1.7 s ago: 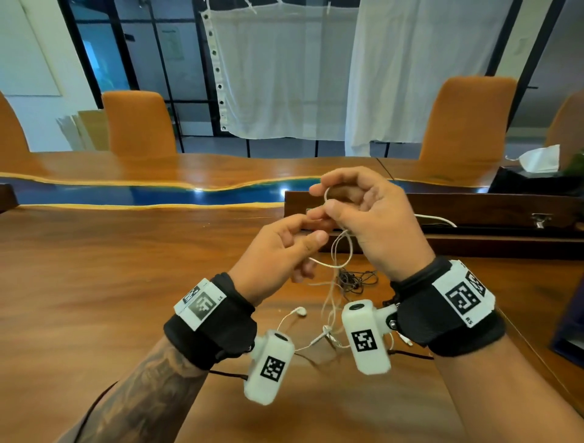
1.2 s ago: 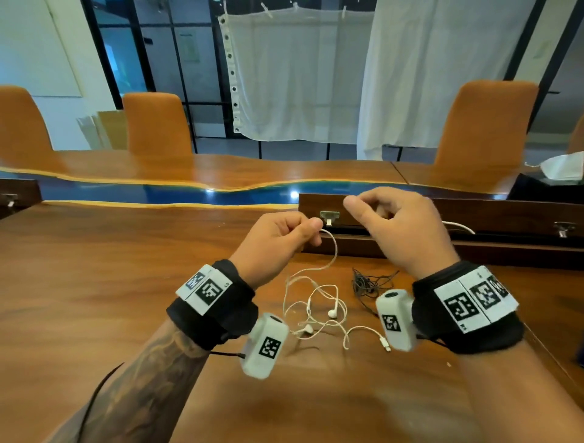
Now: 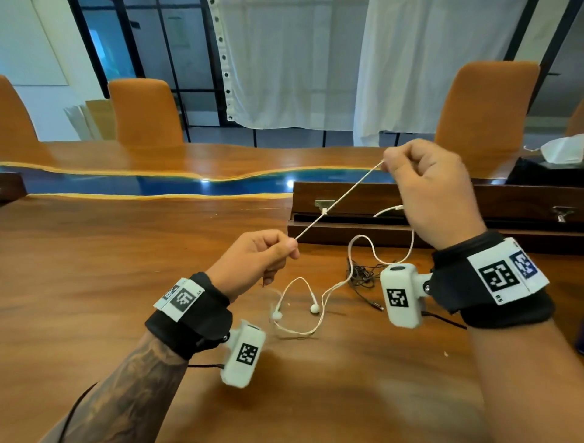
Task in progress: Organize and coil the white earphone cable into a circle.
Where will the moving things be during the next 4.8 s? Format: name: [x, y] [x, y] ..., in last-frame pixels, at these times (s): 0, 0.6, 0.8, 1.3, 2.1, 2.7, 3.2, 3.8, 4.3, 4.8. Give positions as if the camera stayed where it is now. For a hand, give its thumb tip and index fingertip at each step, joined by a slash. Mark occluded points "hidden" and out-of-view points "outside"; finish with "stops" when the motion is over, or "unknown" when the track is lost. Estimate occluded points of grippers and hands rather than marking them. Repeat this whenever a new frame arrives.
white earphones: [333, 274] [317, 283] [323, 290] [324, 286] [315, 292] [301, 240] [315, 287] [306, 289] [299, 251] [315, 270]
left hand: [293, 241]/[296, 257] [312, 214]/[323, 227] [305, 222]/[313, 239] [300, 247]/[305, 267] [319, 250]/[331, 258] [296, 183]/[308, 172] [321, 231]/[334, 258] [313, 231]/[322, 244] [302, 193]/[317, 185] [311, 223]/[325, 250]
right hand: [390, 145]/[379, 164] [299, 223]/[298, 193] [328, 199]/[330, 210] [390, 144]/[384, 157] [322, 225]/[320, 231] [302, 263]/[296, 275] [330, 229]/[330, 233] [319, 241]/[321, 255] [297, 276]/[295, 288] [348, 201]/[341, 204]

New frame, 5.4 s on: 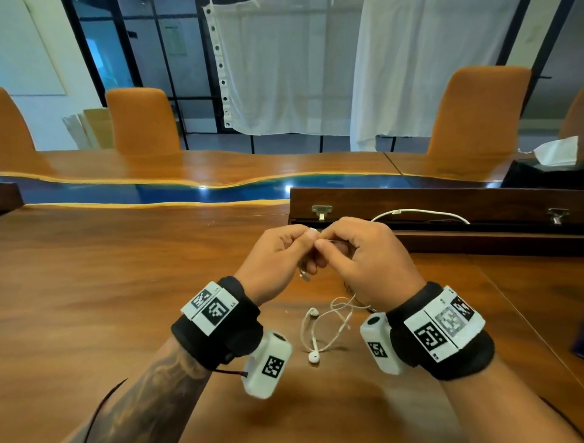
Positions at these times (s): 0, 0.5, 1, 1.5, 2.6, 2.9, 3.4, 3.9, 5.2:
white earphones: [327, 306] [299, 238] [316, 257] [300, 242] [296, 243] [303, 262] [300, 280] [306, 276] [308, 258]
left hand: [309, 231]/[321, 251] [288, 198]/[309, 196] [313, 220]/[334, 232] [287, 199]/[302, 193] [290, 220]/[302, 212] [307, 233]/[315, 262] [331, 230]/[321, 280] [321, 238]/[328, 274] [315, 263]/[320, 231]
right hand: [318, 242]/[318, 252] [306, 266]/[305, 282] [332, 229]/[325, 239] [310, 267]/[312, 290] [307, 270]/[299, 273] [306, 280]/[300, 276] [308, 277]/[304, 276] [317, 277]/[309, 268] [317, 259]/[309, 252]

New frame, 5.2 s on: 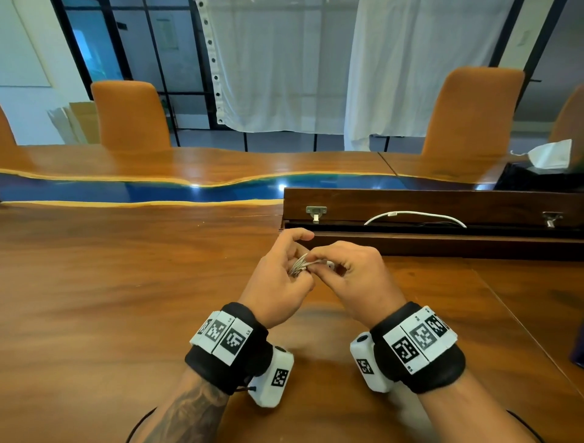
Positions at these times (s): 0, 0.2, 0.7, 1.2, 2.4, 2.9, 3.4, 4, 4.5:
white earphones: [303, 265] [307, 263] [300, 266] [306, 268] [307, 276] [309, 280] [298, 271] [289, 253] [292, 254]
left hand: [311, 270]/[316, 236] [319, 271]/[328, 244] [310, 265]/[309, 236] [298, 262]/[305, 239] [310, 272]/[315, 245] [301, 270]/[302, 227] [287, 257]/[298, 234] [275, 245]/[286, 239] [279, 247]/[292, 240]
right hand: [312, 266]/[303, 258] [318, 264]/[307, 257] [310, 265]/[302, 259] [306, 258]/[303, 255] [304, 264]/[280, 238] [307, 258]/[297, 252] [306, 260]/[301, 250] [294, 257]/[292, 235] [301, 256]/[297, 241]

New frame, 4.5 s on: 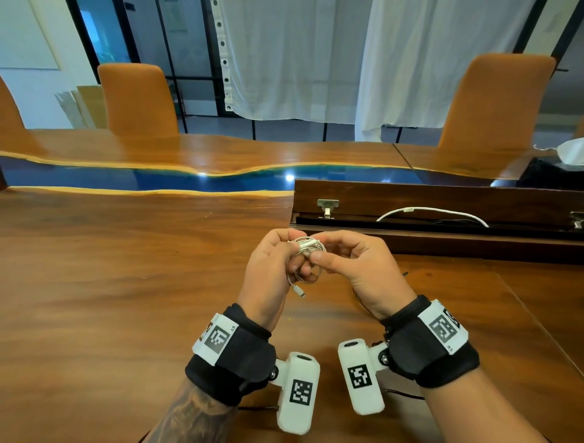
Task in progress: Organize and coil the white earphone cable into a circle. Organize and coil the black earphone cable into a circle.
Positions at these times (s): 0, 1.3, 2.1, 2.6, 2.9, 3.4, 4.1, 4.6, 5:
white earphones: [307, 254] [306, 263] [300, 262] [305, 270] [302, 272] [292, 277] [298, 275] [301, 277] [305, 277]
left hand: [293, 246]/[307, 238] [293, 237]/[302, 248] [290, 235]/[299, 243] [299, 241]/[304, 240] [295, 241]/[301, 238] [282, 239]/[292, 233] [291, 243]/[300, 241] [295, 247]/[306, 242] [297, 250]/[306, 245]
right hand: [316, 256]/[313, 240] [288, 280]/[295, 253] [305, 267]/[305, 239] [309, 254]/[308, 242] [306, 264]/[306, 261] [295, 275]/[283, 244] [305, 274]/[305, 270] [297, 275]/[290, 252] [314, 271]/[290, 264]

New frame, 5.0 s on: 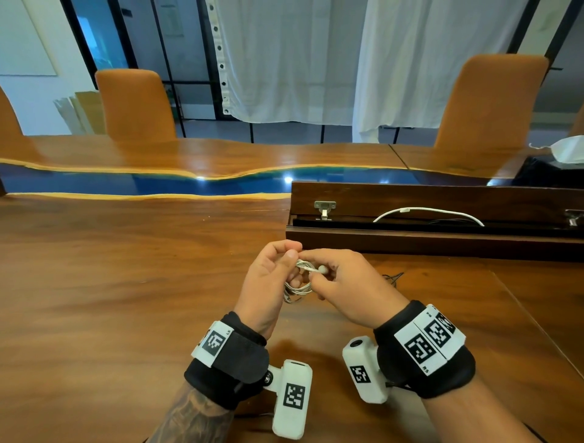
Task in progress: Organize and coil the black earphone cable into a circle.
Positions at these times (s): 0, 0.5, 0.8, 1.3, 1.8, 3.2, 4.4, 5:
white earphones: [301, 279] [300, 276] [300, 282] [294, 299] [287, 298] hidden hidden hidden
black earphones: [392, 279] [392, 279] [392, 279] [392, 279] [392, 279] [390, 267] [353, 211] [377, 223]
left hand: [293, 252]/[302, 246] [291, 251]/[299, 242] [287, 255]/[299, 248] [286, 280]/[290, 284] [273, 278]/[271, 281] [365, 250]/[374, 258] [322, 202]/[328, 198] [365, 190]/[357, 217]
right hand: [309, 273]/[286, 266] [312, 266]/[311, 257] [303, 274]/[306, 267] [298, 284]/[300, 281] [294, 285]/[296, 282] [387, 222]/[379, 216] [427, 184]/[426, 179] [364, 208]/[367, 210]

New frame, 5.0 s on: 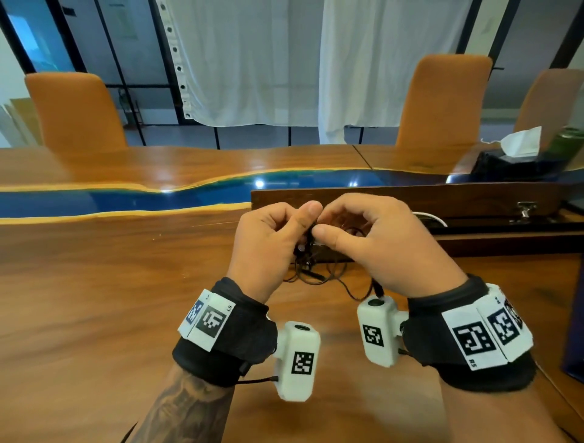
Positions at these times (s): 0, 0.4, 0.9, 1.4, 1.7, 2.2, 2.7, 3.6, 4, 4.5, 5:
black earphones: [316, 258] [354, 229] [340, 224] [329, 224] [338, 223] [323, 232] [324, 229] [328, 231] [318, 231] [328, 231] [331, 232]
left hand: [315, 205]/[309, 235] [318, 225]/[316, 237] [331, 222]/[330, 200] [314, 207]/[309, 202] [320, 230]/[319, 222] [315, 209]/[317, 203] [314, 206]/[308, 193] [308, 215]/[316, 205] [295, 211]/[313, 196] [307, 212]/[312, 208] [323, 217]/[321, 200]
right hand: [314, 227]/[317, 228] [357, 191]/[354, 197] [351, 195]/[347, 193] [326, 216]/[331, 182] [340, 211]/[353, 217] [330, 212]/[325, 210] [328, 221]/[340, 218] [337, 221]/[332, 210] [335, 213]/[332, 212] [339, 207]/[330, 205] [336, 210]/[339, 209]

